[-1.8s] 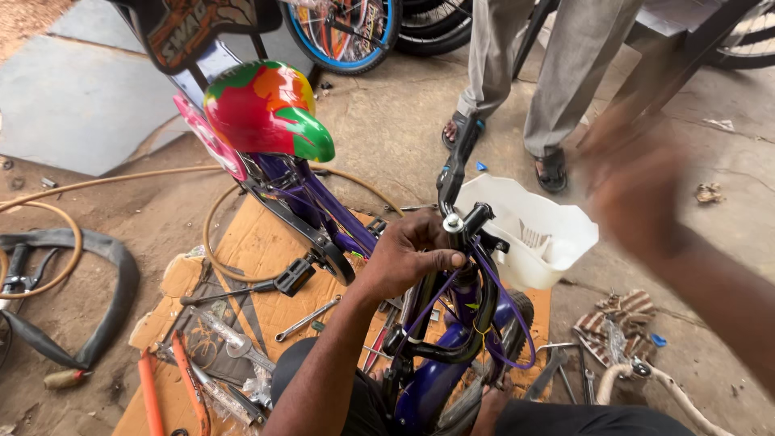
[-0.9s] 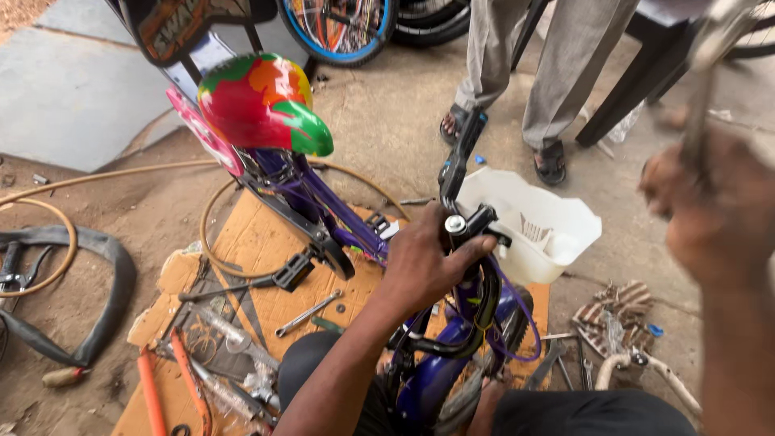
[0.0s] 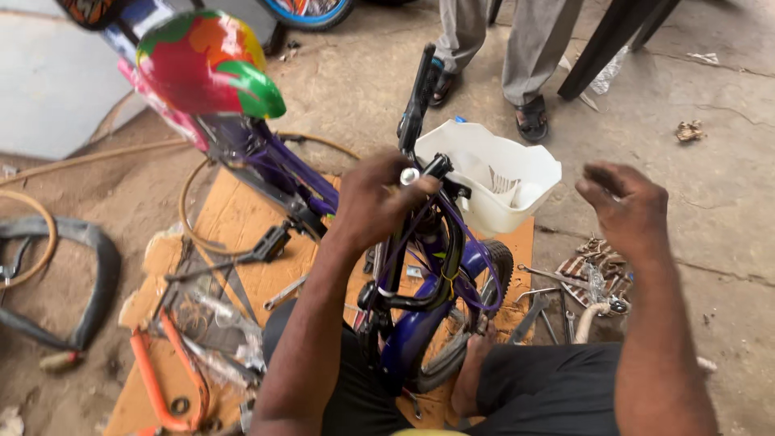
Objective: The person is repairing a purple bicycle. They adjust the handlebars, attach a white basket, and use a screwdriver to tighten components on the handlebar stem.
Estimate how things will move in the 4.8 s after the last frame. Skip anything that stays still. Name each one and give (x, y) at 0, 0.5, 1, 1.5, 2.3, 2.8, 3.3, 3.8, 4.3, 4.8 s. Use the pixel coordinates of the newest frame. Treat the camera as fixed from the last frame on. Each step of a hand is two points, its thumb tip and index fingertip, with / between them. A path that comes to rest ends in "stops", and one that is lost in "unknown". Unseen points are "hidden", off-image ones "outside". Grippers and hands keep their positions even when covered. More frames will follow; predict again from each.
black handlebar with purple pad: (446, 236) (434, 243) (397, 217) (476, 229) (518, 196) (485, 191) (522, 182) (549, 180) (549, 192) (550, 190)
left hand: (431, 186)/(409, 179) (405, 214)/(402, 210) (376, 128)/(387, 151) (451, 97)/(455, 103) (434, 171)/(440, 160) (446, 184)/(440, 181) (449, 170)/(442, 172) (447, 153)/(448, 160) (437, 148)/(439, 150) (443, 139)/(448, 146)
right hand: (580, 191)/(586, 174) (480, 158)/(488, 145) (505, 295)/(509, 281) (495, 321)/(508, 309) (609, 174)/(589, 172) (557, 210)/(551, 205) (628, 209)/(593, 220) (684, 225)/(644, 227) (699, 260)/(654, 257) (700, 260)/(650, 261)

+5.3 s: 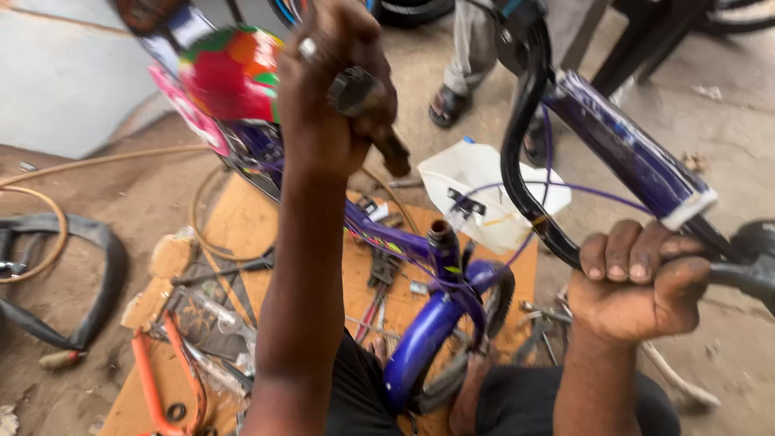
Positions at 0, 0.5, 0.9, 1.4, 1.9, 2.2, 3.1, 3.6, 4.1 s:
purple child's bicycle: (369, 230) (369, 230) (369, 230) (369, 230) (378, 193) (425, 210) (361, 162) (375, 151) (396, 132)
black handlebar with purple pad: (563, 200) (568, 197) (578, 191) (590, 204) (450, 217) (424, 226) (375, 196) (378, 164) (392, 154)
black handlebar stem: (361, 103) (511, 319) (529, 298) hidden hidden hidden hidden hidden hidden
left hand: (329, 57)/(356, 71) (534, 318)/(521, 310) (529, 310)/(531, 290) (526, 332)/(529, 320) (484, 216)/(465, 197) (493, 232)/(484, 200) (470, 163)/(444, 147) (469, 133)/(458, 127) (478, 134)/(470, 127)
right hand: (701, 270)/(663, 258) (711, 247)/(661, 247) (662, 249)/(628, 249) (623, 281)/(613, 264) (457, 295)/(462, 274) (418, 303)/(425, 287) (486, 293)/(481, 266) (472, 269)/(469, 255) (473, 246)/(484, 231)

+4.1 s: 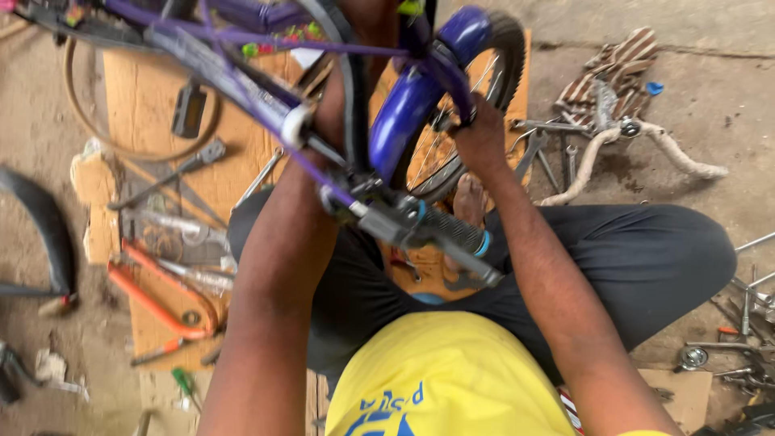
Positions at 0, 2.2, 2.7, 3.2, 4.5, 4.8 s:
purple child's bicycle: (291, 30) hidden (293, 44) (236, 71) (280, 49) (279, 44)
black handlebar with purple pad: (297, 79) hidden (323, 156) (274, 142) (296, 126) (296, 127)
metal pliers: hidden (666, 271) (650, 98) (474, 36) hidden hidden
right hand: (448, 134)/(458, 111) (637, 270)/(665, 275) (626, 132)/(645, 97) (455, 56)/(460, 40) (524, 87)/(506, 76) (514, 78)/(497, 73)

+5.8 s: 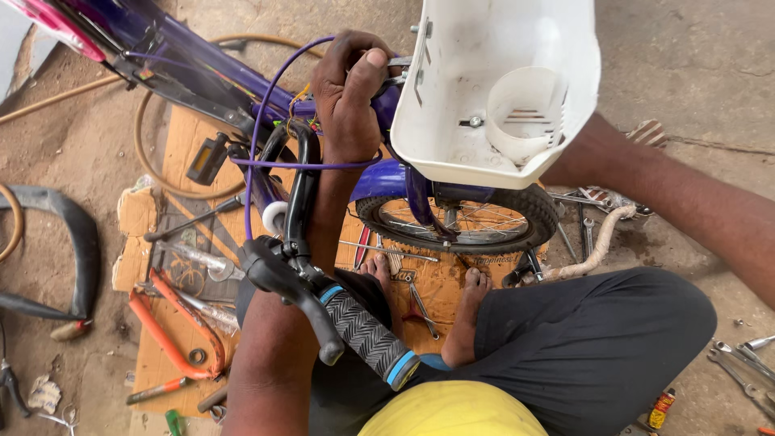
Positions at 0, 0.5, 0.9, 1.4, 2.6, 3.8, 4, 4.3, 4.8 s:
right hand: (510, 158)/(500, 135) (503, 143)/(495, 116) (497, 133)/(489, 107) (515, 153)/(508, 139) (516, 127)/(504, 99) (473, 113)/(468, 92) (498, 100)/(495, 77) (527, 87)/(522, 64) (525, 74)/(520, 51)

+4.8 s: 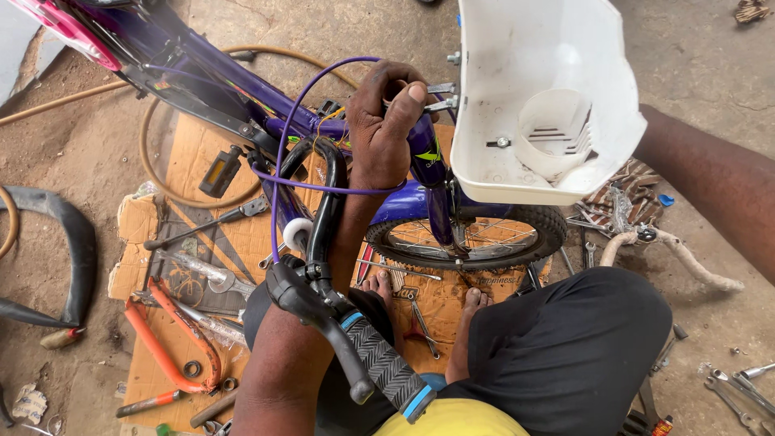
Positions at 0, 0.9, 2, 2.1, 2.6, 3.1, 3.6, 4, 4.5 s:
purple child's bicycle: (309, 124) (313, 128) (317, 127) (310, 127) (311, 129) (316, 125) (303, 126) (294, 127) (294, 132)
black handlebar with purple pad: (312, 203) (316, 208) (317, 204) (314, 207) (313, 207) (317, 202) (308, 205) (299, 208) (299, 215)
left hand: (418, 87)/(424, 82) (423, 88)/(426, 86) (418, 86)/(421, 84) (416, 86)/(419, 84) (414, 90)/(419, 85) (423, 85)/(425, 85) (403, 86)/(408, 84) (399, 87)/(402, 86) (399, 90)/(400, 87)
right hand: (538, 106)/(534, 84) (542, 126)/(539, 104) (484, 139)/(477, 117) (500, 131)/(495, 109) (531, 124)/(526, 102) (517, 131)/(512, 109) (488, 121)/(481, 101) (478, 131)/(467, 112) (471, 118)/(461, 97)

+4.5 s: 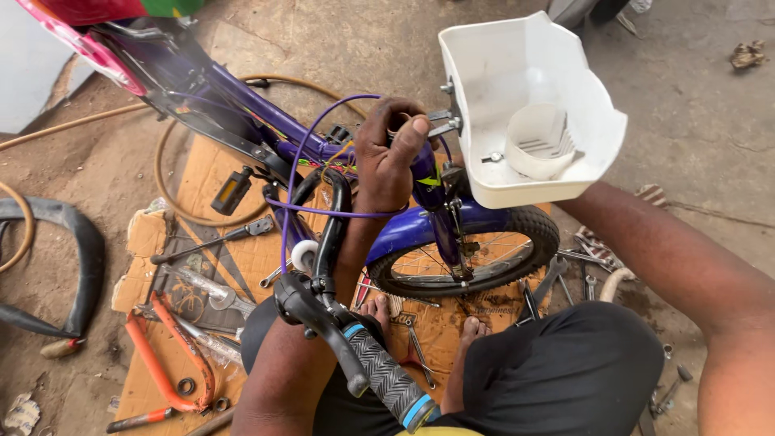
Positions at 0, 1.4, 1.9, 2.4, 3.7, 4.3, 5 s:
purple child's bicycle: (321, 150) (354, 160) (355, 158) (368, 153) (387, 129) (482, 165) (472, 151)
black handlebar with purple pad: (318, 228) (375, 348) (436, 296) stops
metal pliers: hidden (470, 241) (472, 242) (498, 213) (577, 175) (506, 202) (413, 236)
left hand: (422, 118)/(422, 116) (439, 243)/(421, 221) outside/(496, 429) (188, 92)/(202, 98) (26, 33)/outside (165, 124)/(218, 139) (261, 153)/(222, 127)
right hand: (485, 148)/(475, 128) (462, 242)/(475, 231) (468, 234)/(480, 229) (496, 212)/(512, 189) (564, 169)/(584, 162) (664, 165)/(673, 159) (400, 229)/(381, 242)

